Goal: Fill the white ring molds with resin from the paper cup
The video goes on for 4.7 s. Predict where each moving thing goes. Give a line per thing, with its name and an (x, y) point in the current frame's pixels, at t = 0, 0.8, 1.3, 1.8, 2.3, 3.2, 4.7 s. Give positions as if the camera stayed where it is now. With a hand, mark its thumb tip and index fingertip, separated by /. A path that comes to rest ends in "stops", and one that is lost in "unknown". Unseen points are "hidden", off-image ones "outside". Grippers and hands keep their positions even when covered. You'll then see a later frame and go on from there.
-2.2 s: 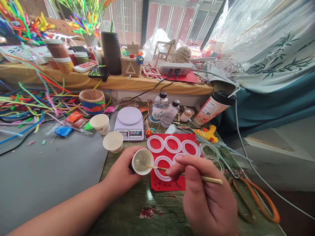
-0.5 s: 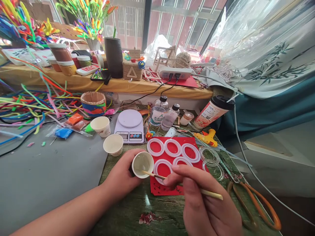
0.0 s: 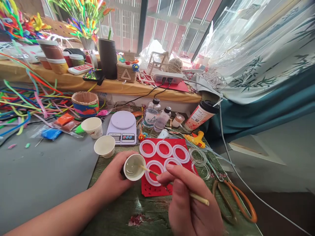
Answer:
wooden stirring stick: (173, 184) (165, 182) (174, 184) (175, 179) (168, 185) (159, 185) (170, 186)
right hand: (171, 183)/(161, 168) (169, 178)/(162, 162) (167, 180)/(161, 165) (168, 180)/(162, 166) (168, 184)/(156, 173) (165, 182)/(152, 171) (175, 183)/(160, 171)

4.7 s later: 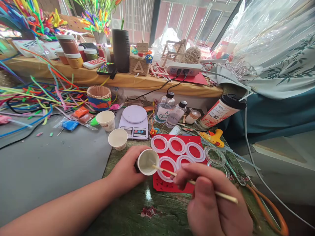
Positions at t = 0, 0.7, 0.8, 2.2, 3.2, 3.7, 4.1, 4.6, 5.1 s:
wooden stirring stick: (193, 183) (192, 173) (184, 178) hidden (186, 169) (189, 167) (198, 172) (188, 172) (190, 175)
right hand: (198, 180)/(180, 166) (204, 172)/(185, 166) (202, 170)/(183, 166) unknown

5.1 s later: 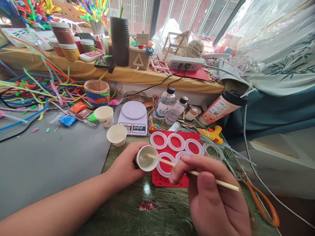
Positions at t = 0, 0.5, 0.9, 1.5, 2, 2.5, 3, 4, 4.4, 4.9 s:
wooden stirring stick: (192, 172) (189, 179) (202, 174) (191, 177) (190, 180) (203, 177) (200, 173) (198, 169) (189, 181) (192, 175)
right hand: (213, 172)/(191, 160) (208, 175)/(187, 164) (214, 177)/(192, 165) (210, 178)/(184, 168) (209, 179)/(184, 173) (210, 173)/(186, 171) (209, 169)/(186, 166) (209, 170)/(188, 165) (207, 177)/(182, 174) (212, 174)/(188, 170)

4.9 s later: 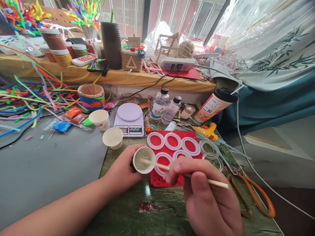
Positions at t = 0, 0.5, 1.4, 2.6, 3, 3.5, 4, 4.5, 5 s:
wooden stirring stick: (185, 174) (183, 178) (181, 166) (183, 172) (183, 168) (183, 167) (187, 168) (184, 168) (184, 171)
right hand: (203, 171)/(180, 169) (198, 171)/(176, 170) (182, 168)/(171, 160) (187, 169)/(177, 159) (190, 164)/(177, 156) (191, 164)/(178, 154) (185, 171)/(178, 157) (184, 170)/(176, 158) (181, 172)/(171, 162)

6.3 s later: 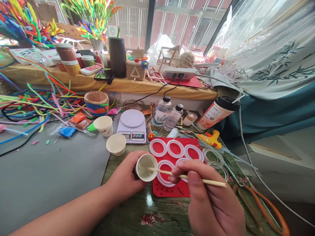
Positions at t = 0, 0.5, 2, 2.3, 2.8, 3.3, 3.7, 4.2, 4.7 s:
wooden stirring stick: (187, 177) (194, 166) hidden (194, 156) (196, 161) (189, 158) (204, 160) (181, 163) (208, 162)
right hand: (189, 174)/(177, 167) (204, 161)/(193, 153) unknown

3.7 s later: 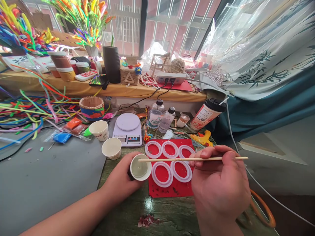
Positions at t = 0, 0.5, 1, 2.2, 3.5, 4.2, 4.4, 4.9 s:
wooden stirring stick: (193, 159) (172, 163) (196, 160) (192, 165) (174, 162) (206, 164) (207, 164) (182, 172)
right hand: (226, 147)/(215, 148) (190, 150)/(179, 153) (230, 150)/(217, 152) (217, 159)/(204, 158) (195, 150)/(185, 152) (238, 159)/(225, 157) (239, 160)/(227, 157) (184, 171)/(174, 162)

